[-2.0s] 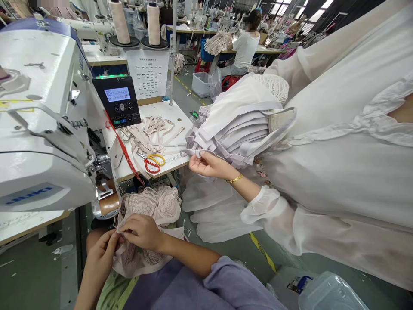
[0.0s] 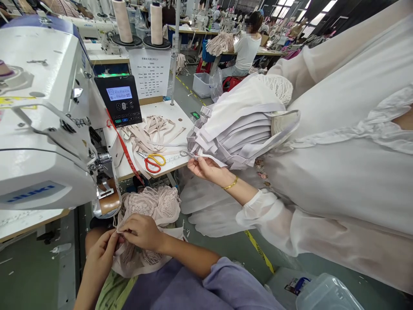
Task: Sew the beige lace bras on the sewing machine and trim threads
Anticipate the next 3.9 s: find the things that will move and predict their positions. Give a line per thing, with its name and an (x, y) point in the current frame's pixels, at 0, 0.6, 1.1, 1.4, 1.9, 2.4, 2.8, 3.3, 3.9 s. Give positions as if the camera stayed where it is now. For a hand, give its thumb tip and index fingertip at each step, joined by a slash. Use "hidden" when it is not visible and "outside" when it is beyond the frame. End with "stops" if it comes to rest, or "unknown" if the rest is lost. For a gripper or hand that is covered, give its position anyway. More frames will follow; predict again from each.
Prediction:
beige lace bra: (142, 252) (142, 252) (140, 254) (140, 253) (144, 246) (144, 248) (153, 247) (158, 239) (158, 239)
left hand: (118, 232)/(121, 233) (119, 231)/(122, 232) (120, 231)/(122, 233) (118, 231)/(120, 237) (116, 231)/(117, 242) (123, 230)/(125, 243) (156, 225)/(152, 230) (200, 156)/(205, 156) (193, 154)/(196, 153)
right hand: (122, 232)/(118, 231) (122, 232)/(119, 231) (122, 232)/(118, 231) (121, 233)/(118, 232) (178, 179)/(170, 182) (203, 159)/(201, 160) (203, 161)/(203, 160) (223, 156)/(211, 167) (196, 158)/(197, 160)

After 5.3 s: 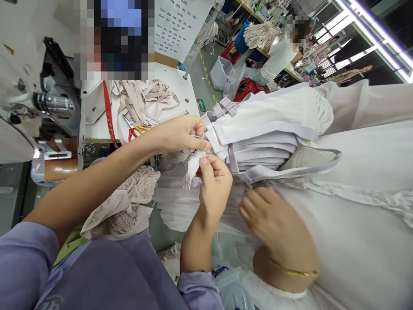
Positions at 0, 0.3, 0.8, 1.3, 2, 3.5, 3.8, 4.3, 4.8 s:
left hand: (207, 147)/(196, 141) (206, 148)/(198, 141) (206, 148)/(198, 140) (205, 149)/(197, 141) (202, 148)/(194, 142) (203, 150)/(193, 143) (204, 151)/(193, 143) (206, 134)/(197, 137) (215, 129)/(228, 116)
right hand: (211, 159)/(202, 165) (336, 130)/(297, 170) (290, 102)/(268, 142) (275, 108)/(264, 141) (269, 103)/(256, 137) (266, 110)/(260, 140) (272, 115)/(266, 143) (256, 189)/(241, 186) (226, 160)/(222, 153)

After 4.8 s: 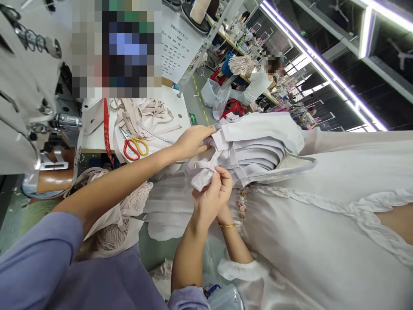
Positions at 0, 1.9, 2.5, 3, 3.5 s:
left hand: (206, 145)/(217, 135) (187, 169)/(190, 165) (199, 164)/(191, 173) (201, 166)/(185, 173) (195, 166)/(185, 171)

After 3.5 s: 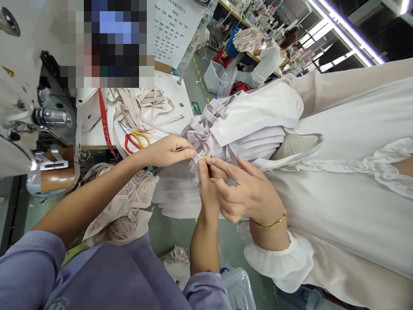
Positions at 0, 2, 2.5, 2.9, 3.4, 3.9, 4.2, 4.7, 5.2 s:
beige lace bra: (120, 222) hidden hidden hidden (115, 239) (78, 248) (72, 244) (54, 237) (60, 238)

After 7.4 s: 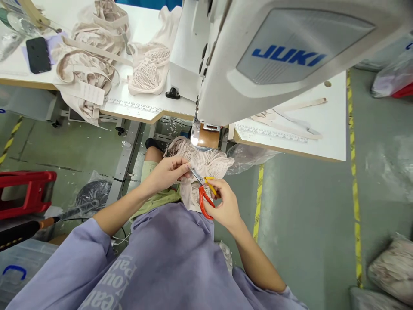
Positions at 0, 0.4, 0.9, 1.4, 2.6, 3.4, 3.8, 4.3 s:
beige lace bra: (194, 183) (194, 183) (201, 182) (201, 187) (218, 154) (218, 153) (219, 152) (213, 155)
red and yellow scissors: (204, 189) (204, 188) (224, 191) (264, 123) (269, 130) stops
left hand: (194, 165)/(190, 173) (190, 166)/(187, 174) (183, 161)/(183, 164) (180, 161)/(180, 164) (203, 145)/(205, 139) (202, 142)/(203, 137) (202, 143)/(203, 136) (197, 142)/(199, 139)
right hand: (204, 198)/(207, 183) (204, 194)/(204, 182) (223, 193)/(223, 183) (263, 128)/(265, 122) (219, 123)/(219, 126) (218, 120)/(214, 124) (218, 121)/(214, 125) (215, 126)/(207, 122)

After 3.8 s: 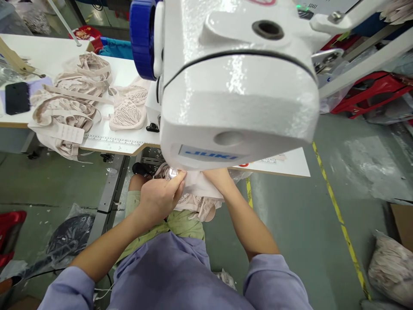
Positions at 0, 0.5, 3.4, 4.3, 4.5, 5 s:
beige lace bra: (199, 188) (195, 190) (194, 225) (174, 205) (178, 204) (186, 202)
left hand: (181, 182)/(183, 174) (176, 182)/(179, 176) (187, 230)/(189, 230) (151, 210)/(154, 207) (147, 207)/(149, 206) (146, 203)/(148, 201)

